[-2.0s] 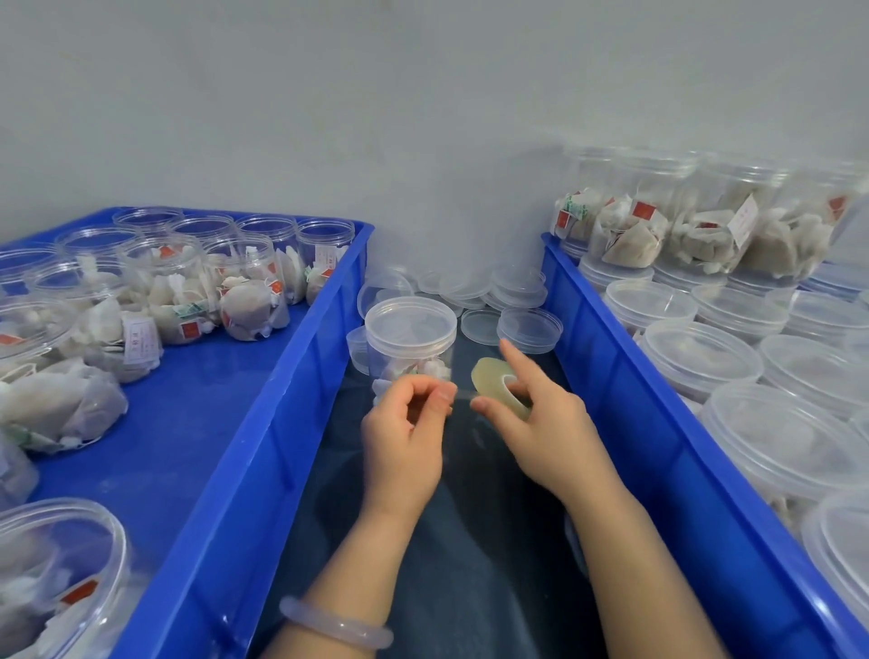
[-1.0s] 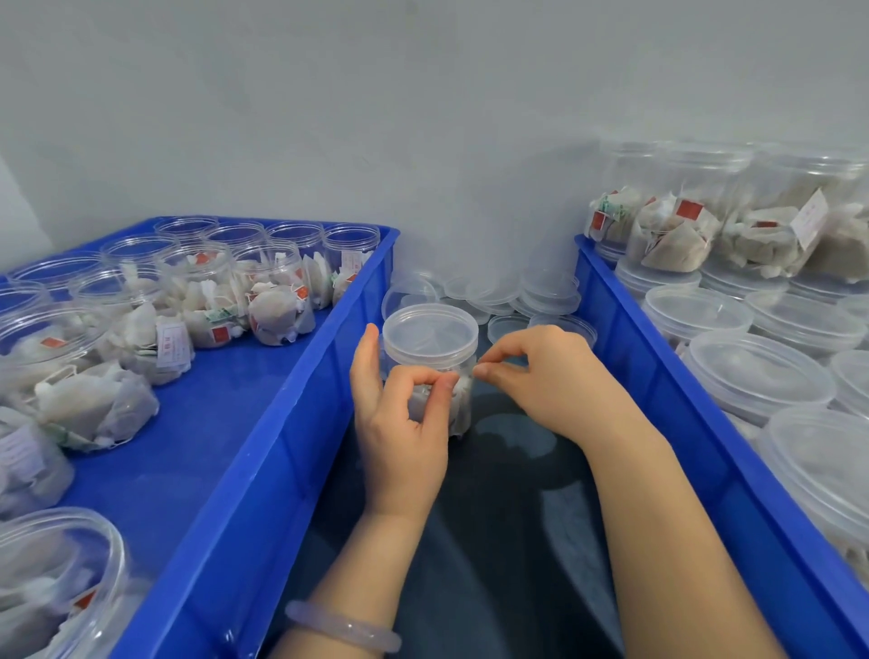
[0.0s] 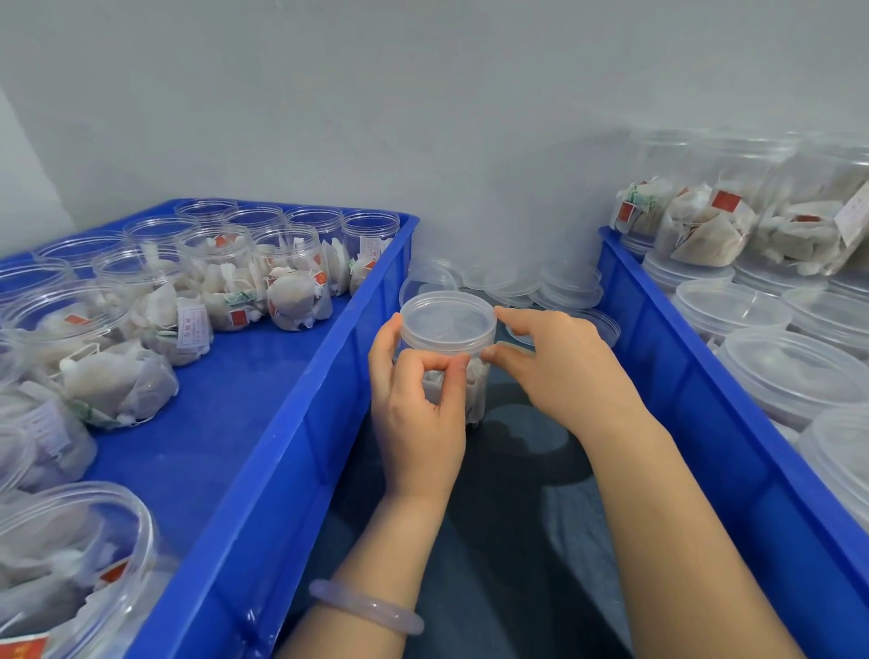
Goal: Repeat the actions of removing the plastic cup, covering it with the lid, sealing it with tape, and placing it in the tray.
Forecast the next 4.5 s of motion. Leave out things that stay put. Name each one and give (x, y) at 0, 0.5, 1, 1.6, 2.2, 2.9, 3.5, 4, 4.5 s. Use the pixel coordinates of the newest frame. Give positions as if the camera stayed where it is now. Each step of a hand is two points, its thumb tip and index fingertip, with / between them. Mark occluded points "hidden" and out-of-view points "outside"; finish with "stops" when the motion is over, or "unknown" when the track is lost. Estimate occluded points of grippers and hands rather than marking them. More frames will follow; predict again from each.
clear plastic jar of tea bags: (447, 359) (445, 360) (444, 380) (465, 403) (473, 440) (476, 419) (464, 433) (475, 421) (476, 423)
roll of clear yellowish tape: hidden (512, 353) (504, 354) (543, 370) (591, 390) (588, 403) (552, 368) (588, 411) (584, 410)
left hand: (454, 358)/(443, 367) (488, 364)/(409, 293) (460, 346)/(408, 289) (470, 340)/(429, 305) (471, 366)/(471, 331) (489, 324)/(439, 305) (453, 319)/(473, 348) (498, 320)/(460, 328) (482, 333)/(470, 351)
right hand: (481, 341)/(484, 317) (474, 344)/(484, 289) (497, 350)/(503, 337) (511, 339)/(495, 326) (527, 380)/(505, 304) (489, 353)/(496, 311) (509, 367)/(498, 336) (473, 359)/(477, 326) (518, 369)/(517, 342)

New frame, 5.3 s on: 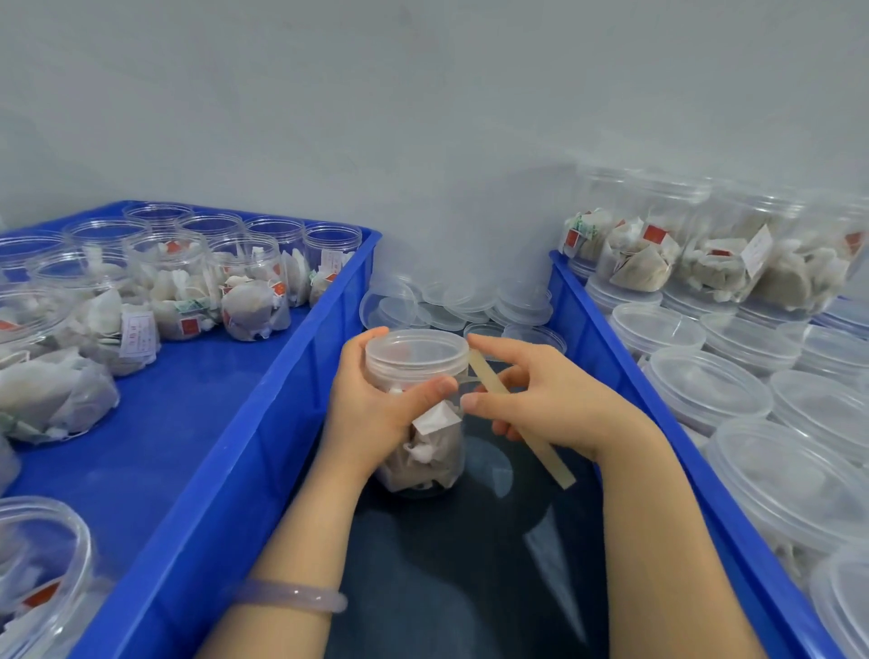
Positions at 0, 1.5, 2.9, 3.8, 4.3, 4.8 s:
clear plastic jar of tea bags: (418, 412) (415, 407) (415, 386) (421, 398) (445, 403) outside
roll of clear yellowish tape: (521, 419) (482, 377) (523, 443) stops
left hand: (465, 381)/(394, 327) (455, 425)/(413, 311) (354, 332)/(402, 342) (360, 337)/(394, 335) (434, 296)/(456, 305) outside
right hand: (449, 398)/(452, 327) (448, 387)/(457, 358) (447, 376)/(454, 339) (486, 312)/(449, 316) (483, 250)/(476, 307) outside

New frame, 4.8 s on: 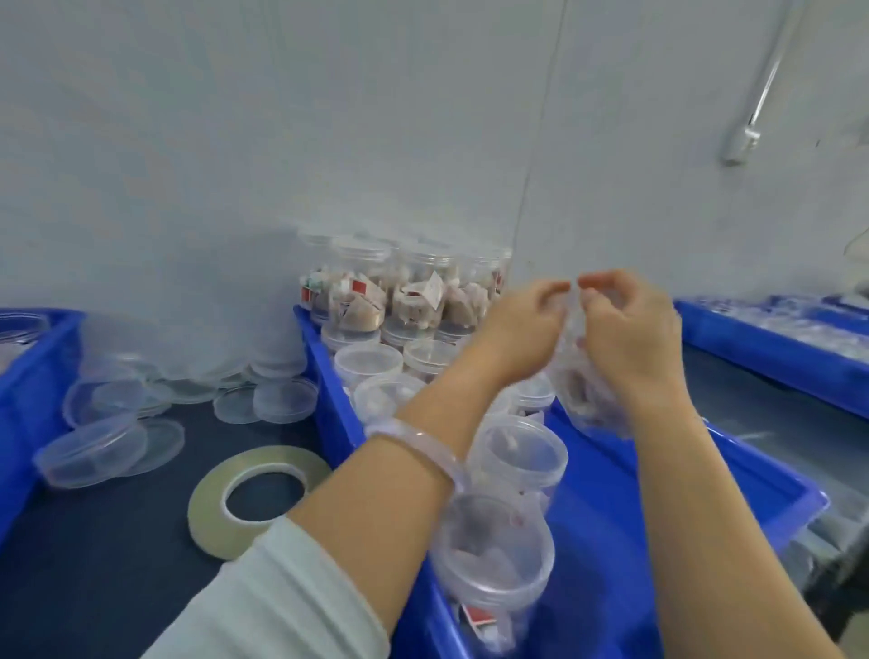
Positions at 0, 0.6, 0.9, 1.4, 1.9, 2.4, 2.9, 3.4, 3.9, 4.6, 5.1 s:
clear plastic jar of tea bags: outside outside outside outside (131, 331) (117, 492) (173, 460) (169, 462) (121, 480) (100, 523) (116, 516)
clear round plastic lid: (91, 452) (91, 452) (91, 452) (91, 452) (91, 452) (97, 431) (102, 410) (107, 391) (86, 415) (100, 397) (75, 443)
left hand: (550, 304)/(560, 284) (444, 341)/(471, 331) (53, 360)/(52, 344) outside (146, 235)/(77, 291) (144, 419)/(132, 437) (81, 399)/(92, 389) (148, 389)/(115, 377) (111, 439)/(84, 402) (79, 447)/(88, 411) (2, 439)/(114, 430)
right hand: (580, 291)/(565, 278) (478, 359)/(467, 338) (55, 376)/(59, 361) outside (22, 395)/(119, 310) (72, 589)/(132, 462) (118, 542)/(199, 433) (116, 545)/(200, 427) (37, 587)/(150, 446) (82, 409)/(101, 359) (75, 417)/(71, 388)

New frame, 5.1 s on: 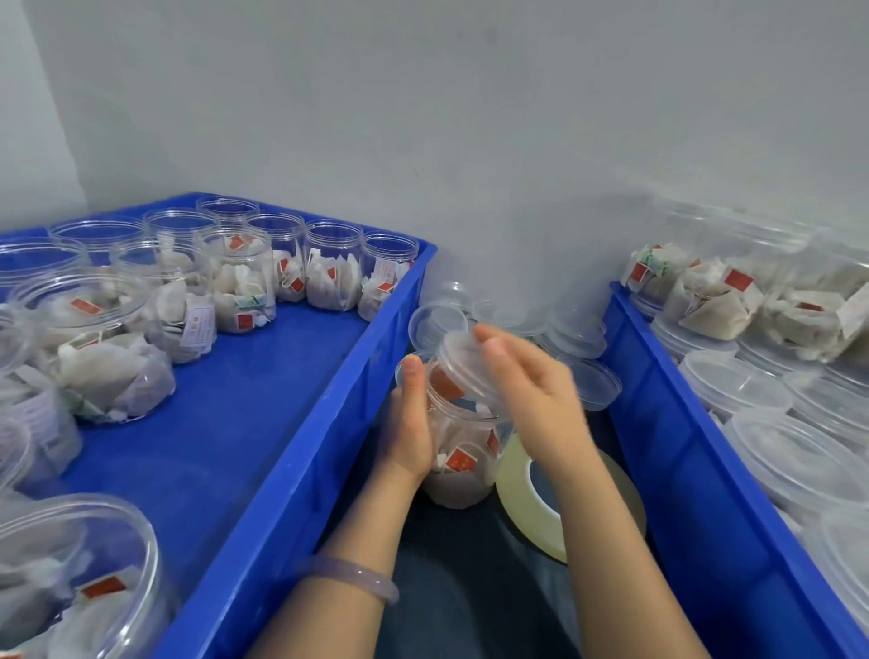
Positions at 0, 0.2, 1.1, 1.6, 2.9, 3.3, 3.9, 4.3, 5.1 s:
roll of clear yellowish tape: (568, 496) (568, 496) (568, 496) (568, 496) (547, 461) (551, 474) (551, 477) (549, 478) (555, 485)
clear plastic jar of tea bags: (463, 442) (460, 442) (457, 441) (459, 442) (474, 397) stops
left hand: (421, 345)/(466, 361) (408, 351)/(463, 360) (427, 381)/(419, 360) (419, 392)/(435, 381) (522, 467)/(518, 423) (507, 463)/(507, 451) (486, 443)/(501, 451) (486, 445)/(495, 453) (491, 460)/(504, 451)
right hand: (472, 345)/(470, 317) (420, 377)/(447, 318) (415, 402)/(449, 344) (412, 397)/(452, 331) (561, 485)/(525, 458) (528, 485)/(521, 461) (504, 492)/(520, 465) (502, 495)/(520, 462) (503, 491)/(523, 448)

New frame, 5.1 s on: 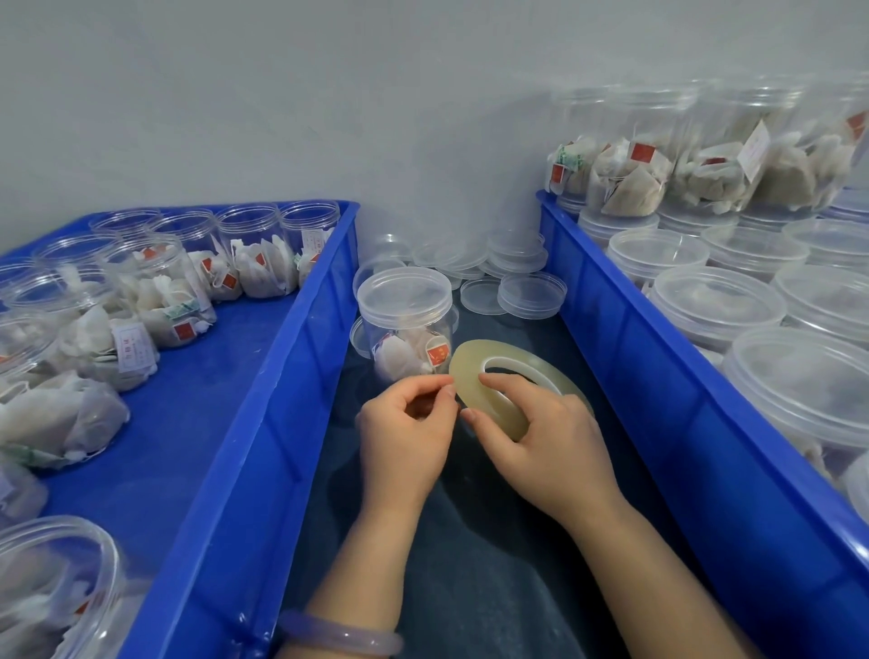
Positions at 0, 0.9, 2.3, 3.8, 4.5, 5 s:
roll of clear yellowish tape: (519, 393) (518, 397) (540, 361) (470, 311) stops
left hand: (448, 386)/(458, 374) (439, 388)/(453, 378) (442, 364)/(458, 366) (436, 320)/(397, 291) (450, 333)/(392, 292) (430, 316)/(389, 290)
right hand: (463, 409)/(477, 367) (462, 410)/(473, 368) (480, 360)/(475, 318) (433, 317)/(443, 322) (435, 324)/(442, 324) (457, 317)/(456, 276)

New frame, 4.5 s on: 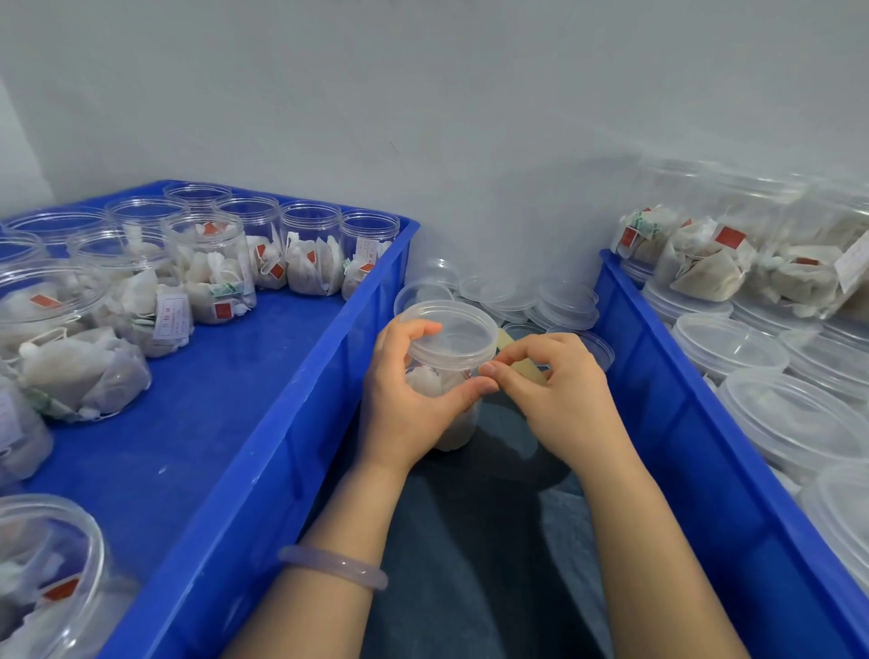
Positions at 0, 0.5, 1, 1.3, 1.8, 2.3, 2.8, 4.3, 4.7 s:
roll of clear yellowish tape: (524, 361) (521, 364) (544, 365) (607, 437) (622, 447) (582, 434) (599, 440) (605, 442) (613, 436)
clear plastic jar of tea bags: (445, 376) (449, 387) (469, 417) (471, 418) (474, 444) (488, 401) (467, 422) (462, 417) (478, 431)
clear round plastic lid: (449, 332) (451, 332) (476, 348) (481, 346) (489, 361) (489, 339) (477, 352) (485, 350) (485, 357)
left hand: (495, 383)/(443, 325) (477, 359)/(441, 323) (473, 363)/(461, 335) (502, 363)/(476, 323) (486, 365)/(503, 339) (534, 367)/(472, 301) (504, 361)/(470, 319) (526, 385)/(464, 294) (506, 382)/(484, 315)
right hand: (478, 368)/(487, 370) (504, 367)/(510, 322) (512, 365)/(515, 332) (516, 360)/(518, 330) (536, 397)/(513, 348) (492, 370)/(505, 328) (501, 377)/(515, 331) (511, 379)/(515, 360) (527, 379)/(525, 343)

